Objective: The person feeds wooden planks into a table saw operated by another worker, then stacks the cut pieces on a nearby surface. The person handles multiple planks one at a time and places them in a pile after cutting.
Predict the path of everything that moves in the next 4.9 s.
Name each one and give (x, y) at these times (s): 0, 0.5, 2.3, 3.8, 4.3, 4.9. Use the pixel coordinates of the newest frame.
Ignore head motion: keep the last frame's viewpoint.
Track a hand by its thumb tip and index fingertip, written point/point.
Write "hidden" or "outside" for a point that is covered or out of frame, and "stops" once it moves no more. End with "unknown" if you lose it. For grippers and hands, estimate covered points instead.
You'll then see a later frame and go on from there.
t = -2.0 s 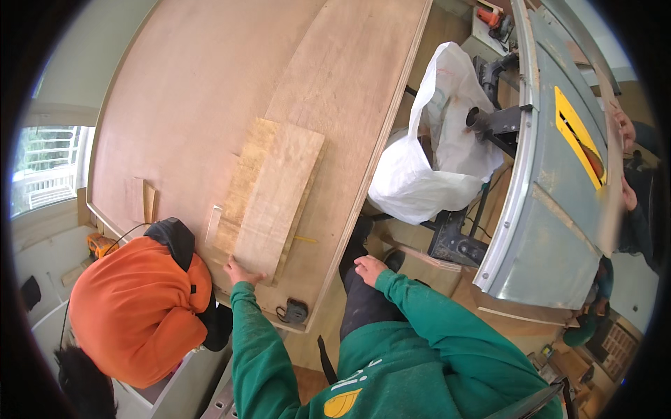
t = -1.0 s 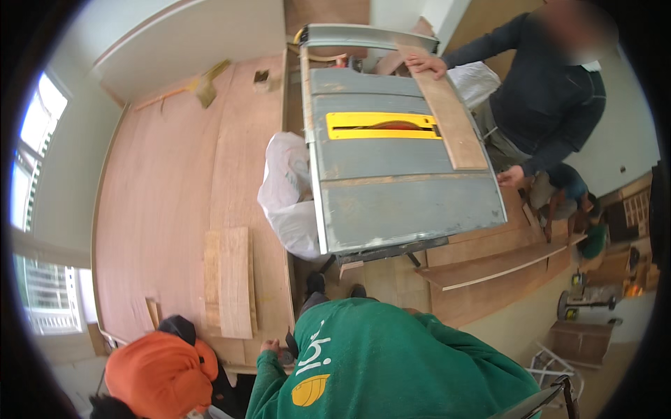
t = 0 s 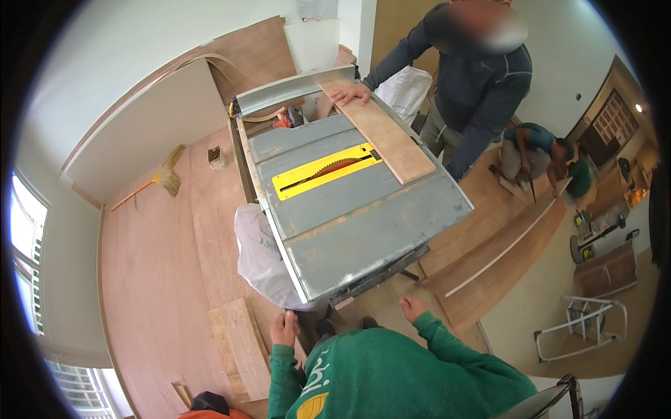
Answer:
left hand: (292, 313)/(293, 316) (312, 282)/(297, 275) (310, 278)/(303, 277) (311, 278)/(304, 278) (314, 278)/(306, 278) (316, 277)/(308, 277)
right hand: (401, 303)/(402, 303) (377, 239)/(383, 243) unknown

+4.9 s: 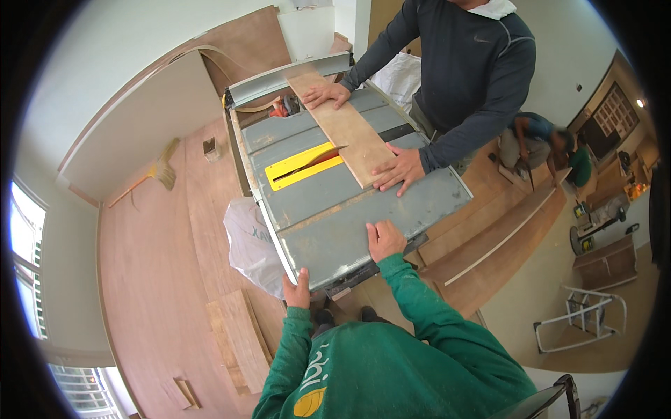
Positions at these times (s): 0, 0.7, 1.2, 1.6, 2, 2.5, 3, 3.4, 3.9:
short plywood offcut: hidden hidden hidden hidden hidden (371, 170) (371, 170) (351, 189) (238, 238)
left hand: (304, 269)/(297, 268) (312, 269)/(305, 268) (315, 268)/(309, 268) (314, 267)/(311, 269) (318, 266)/(312, 266) (317, 265)/(311, 265) (330, 250)/(316, 241) (345, 218)/(334, 215) (255, 272)/(253, 275)
right hand: (369, 225)/(379, 232) (381, 223)/(390, 230) (384, 222)/(392, 229) (385, 221)/(394, 229) (388, 220)/(397, 228) (387, 219)/(396, 226) (377, 217)/(385, 206) (374, 193)/(386, 188) (262, 247)/(259, 232)

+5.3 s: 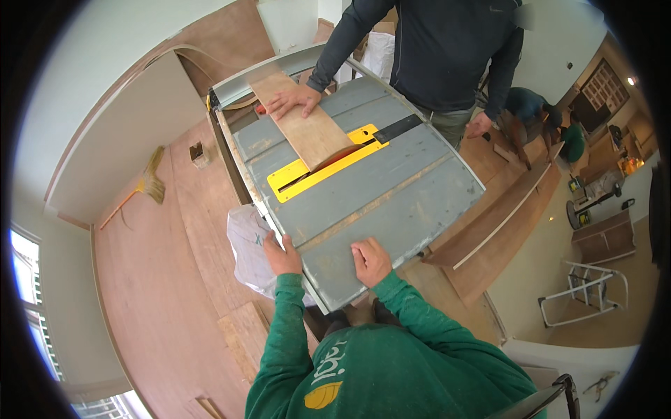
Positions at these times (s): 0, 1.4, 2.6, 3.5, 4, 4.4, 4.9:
long narrow plywood plank: (301, 120) (301, 120) (370, 124) (345, 285) (284, 359) (270, 347) (265, 351)
left hand: (285, 236)/(272, 233) (285, 243)/(279, 236) (293, 250)/(287, 246) (338, 322)/(320, 306) (286, 380)/(279, 381) (269, 367)/(262, 368) (275, 364)/(270, 367)
right hand: (357, 249)/(356, 247) (359, 245)/(358, 242) (399, 118)/(391, 128) (378, 277)/(368, 251) (289, 347)/(292, 342) (285, 340)/(291, 330) (279, 347)/(293, 339)

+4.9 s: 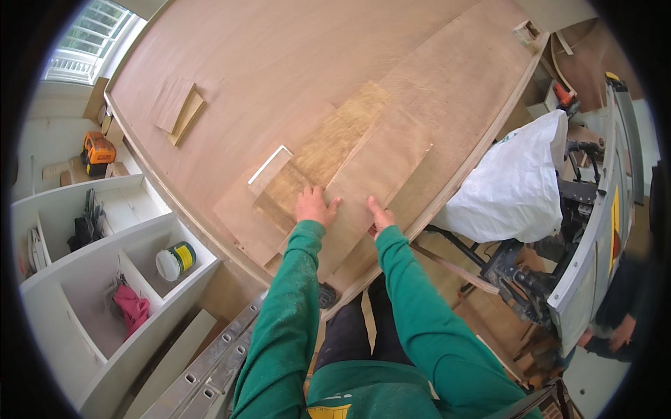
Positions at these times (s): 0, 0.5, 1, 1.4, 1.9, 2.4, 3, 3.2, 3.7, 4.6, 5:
long narrow plywood plank: (369, 183) (434, 198) (439, 187) (386, 249) stops
wide yellowish wooden board: (327, 149) (342, 168) (337, 165) (337, 192) (421, 167) (442, 150) (445, 150) (449, 151) (412, 162) (342, 155) (339, 149)
wide pinkish plywood board: (245, 218) (245, 218) (245, 218) (245, 218) (266, 214) (281, 202) (282, 203) (281, 195) (318, 152) (311, 115) hidden
small white-edged plywood panels: (273, 170) (273, 170) (273, 170) (273, 170) (273, 170) (273, 170) (273, 170) (312, 180) (294, 187) (265, 194) (285, 186)
left hand: (338, 200)/(322, 190) (288, 221)/(282, 224) (271, 211)/(270, 206) (274, 247)/(273, 240) (273, 246)/(253, 254) (270, 237)/(261, 250) (260, 233)/(265, 243) (256, 233)/(255, 240) (262, 227)/(248, 235) (238, 178)/(235, 189) (262, 172)/(260, 177)
right hand: (369, 196)/(374, 205) (442, 201)/(454, 206) (442, 191)/(450, 197) (416, 202)/(397, 205) (463, 163)/(468, 154) (473, 148)/(480, 143) (478, 147)/(483, 143) (488, 144)/(490, 140) (446, 159)/(451, 152) (345, 187)/(344, 183) (316, 200)/(317, 204)

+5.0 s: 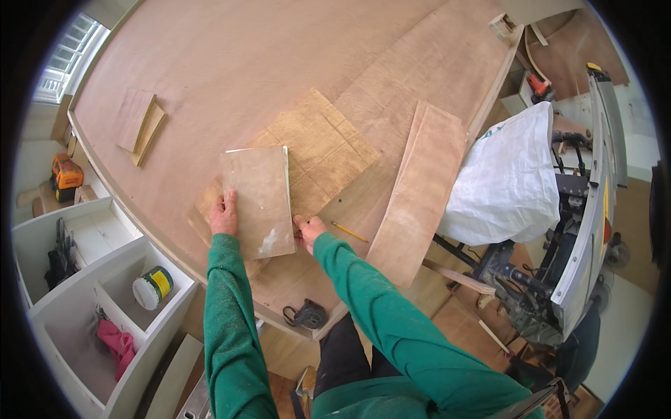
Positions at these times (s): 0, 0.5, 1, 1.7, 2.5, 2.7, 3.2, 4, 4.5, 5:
long narrow plywood plank: (421, 189) (421, 189) (421, 189) (402, 199) (356, 197) (312, 203) (317, 155) (240, 234) (325, 146) (288, 196)
wide yellowish wooden board: (315, 157) (304, 160) (312, 164) (268, 151) stops
small white-edged plywood panels: (258, 201) (261, 204) (261, 204) (272, 205) (259, 194) (212, 197) (282, 196) (292, 188) (275, 198) (285, 193)
left hand: (232, 189)/(231, 195) (222, 243)/(212, 253) (233, 243)/(215, 254) (281, 236)/(258, 227) (246, 219)/(224, 211) (195, 220)/(189, 212) (249, 209)/(230, 194) (227, 247)/(214, 262) (243, 245)/(216, 250) (223, 242)/(206, 251)
right hand: (294, 215)/(295, 218) (349, 146)/(367, 131) (423, 202)/(439, 193) (399, 247)/(404, 242) (354, 256)/(355, 244) (282, 263)/(284, 255) (345, 196)/(354, 185) (322, 172)/(341, 153) (311, 184)/(331, 168) (353, 122)/(359, 121)

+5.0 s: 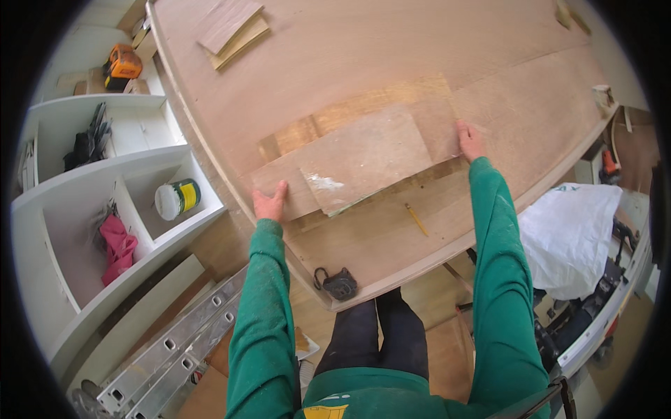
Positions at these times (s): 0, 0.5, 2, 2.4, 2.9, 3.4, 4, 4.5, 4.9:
long narrow plywood plank: (362, 162) (373, 154) (325, 345) (308, 375) (373, 327) (398, 338) (263, 326) (184, 273) (182, 265)
wide yellowish wooden board: (346, 115) (356, 113) (316, 322) (297, 353) (304, 350) (295, 358) (205, 327) (167, 272) (173, 262)
small white-edged plywood panels: (365, 159) (385, 152) (376, 354) (346, 383) (321, 384) (321, 373) (269, 359) (289, 349) (316, 354)
left hand: (283, 182)/(257, 185) (292, 167)/(268, 176) (276, 380)/(280, 366) (264, 404)/(274, 388) (290, 396)/(238, 379) (311, 396)/(287, 360) (253, 378)/(257, 364) (264, 361)/(276, 356) (291, 362)/(306, 364)
right hand: (456, 122)/(459, 122) (459, 123)/(476, 128) (459, 324)/(447, 296) (411, 373)/(402, 347) outside/(390, 383) outside/(363, 396) (240, 388)/(242, 370) (179, 286)/(168, 272) (182, 265)/(173, 253)

